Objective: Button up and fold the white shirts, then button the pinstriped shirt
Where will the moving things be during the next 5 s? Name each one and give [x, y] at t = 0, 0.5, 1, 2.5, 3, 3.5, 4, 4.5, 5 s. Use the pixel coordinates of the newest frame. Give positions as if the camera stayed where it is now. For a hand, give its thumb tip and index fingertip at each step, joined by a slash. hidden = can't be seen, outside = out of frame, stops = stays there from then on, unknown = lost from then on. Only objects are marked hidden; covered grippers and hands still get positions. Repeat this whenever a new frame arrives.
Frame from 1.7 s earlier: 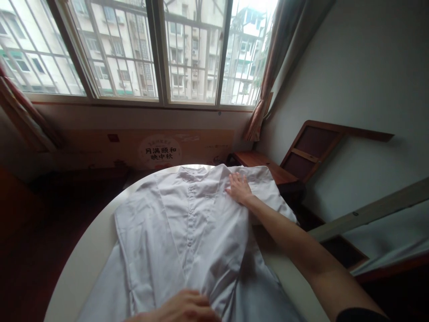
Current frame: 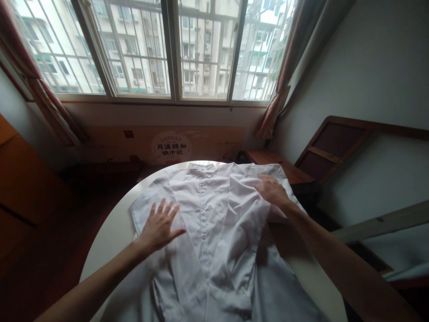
white button-up shirt: [203, 243] [203, 238] [204, 241] [207, 240] [218, 244] [213, 236] [211, 231] [212, 229] [212, 233]
left hand: [186, 234]/[182, 210] [229, 300]/[232, 301] outside/[241, 321] [161, 178]/[165, 174] [204, 180]/[203, 179] [195, 186]/[189, 177] [196, 188]/[195, 180] [193, 179]/[191, 172] [189, 182]/[190, 177]
right hand: [257, 185]/[258, 176] [270, 194]/[260, 186] [241, 193]/[244, 182] unknown

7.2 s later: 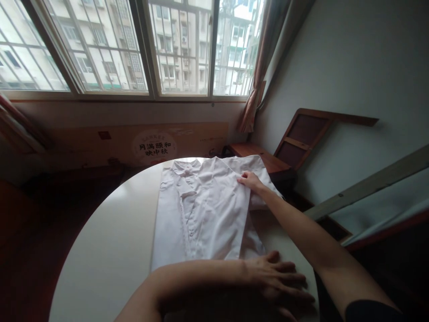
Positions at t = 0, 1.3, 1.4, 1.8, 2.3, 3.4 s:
white button-up shirt: [198, 234] [189, 233] [188, 231] [189, 227] [193, 217] [195, 236]
right hand: [238, 180]/[242, 180] [183, 196]/[181, 190] [184, 197]/[181, 190] [189, 197]/[184, 192] [188, 190]/[187, 189] unknown

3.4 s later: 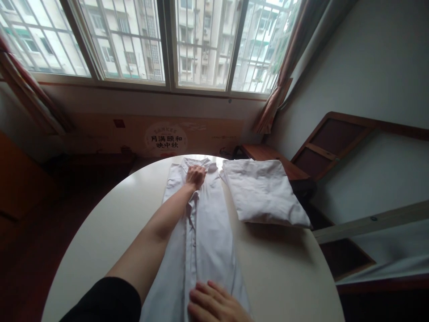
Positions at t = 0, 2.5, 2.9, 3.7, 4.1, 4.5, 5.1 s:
white button-up shirt: [200, 241] [199, 247] [201, 226] [200, 234] stops

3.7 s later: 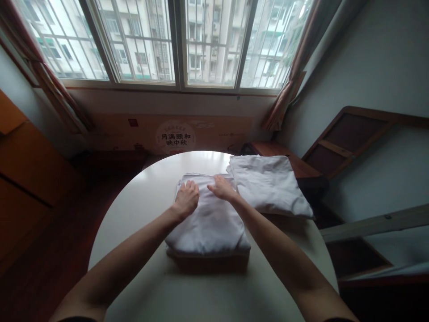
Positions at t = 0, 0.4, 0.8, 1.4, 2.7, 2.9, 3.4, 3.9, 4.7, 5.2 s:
white button-up shirt: [208, 219] [207, 218] [205, 215] [207, 217] [268, 180] [267, 179] [264, 184] [266, 183] stops
left hand: [200, 195]/[198, 187] [196, 188]/[188, 179] [198, 255]/[198, 223] [178, 213]/[177, 208] [250, 192]/[243, 177] [267, 193]/[262, 176] [268, 199]/[254, 184] unknown
right hand: [207, 188]/[215, 178] [208, 184]/[221, 176] [206, 249]/[207, 218] [241, 225]/[238, 217] [294, 182]/[306, 177] [269, 171]/[269, 162] [266, 168]/[275, 163] [260, 176]/[262, 168] [292, 182]/[295, 178] [275, 206]/[280, 196]

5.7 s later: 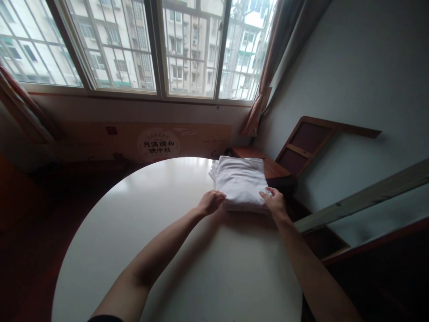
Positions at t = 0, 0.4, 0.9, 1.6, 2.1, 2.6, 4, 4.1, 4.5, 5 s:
white button-up shirt: [243, 183] [240, 183] [240, 183] [241, 181] [235, 176] [196, 225] [193, 238] [196, 237] [199, 234] [195, 240]
left hand: [224, 199]/[227, 199] [178, 215]/[181, 183] [167, 297]/[179, 242] [152, 241]/[153, 248] [158, 235]/[160, 240] [173, 213]/[181, 206] [183, 192]/[183, 191] [168, 185]/[168, 191] [146, 189]/[145, 191] [170, 242]/[167, 243]
right hand: [261, 190]/[266, 188] [256, 220]/[241, 191] [212, 293]/[198, 242] [249, 181]/[262, 176] [245, 165]/[245, 162] [198, 276]/[187, 275] [229, 185]/[227, 180] [240, 180]/[239, 176] [226, 186]/[225, 180] [209, 252]/[205, 244]

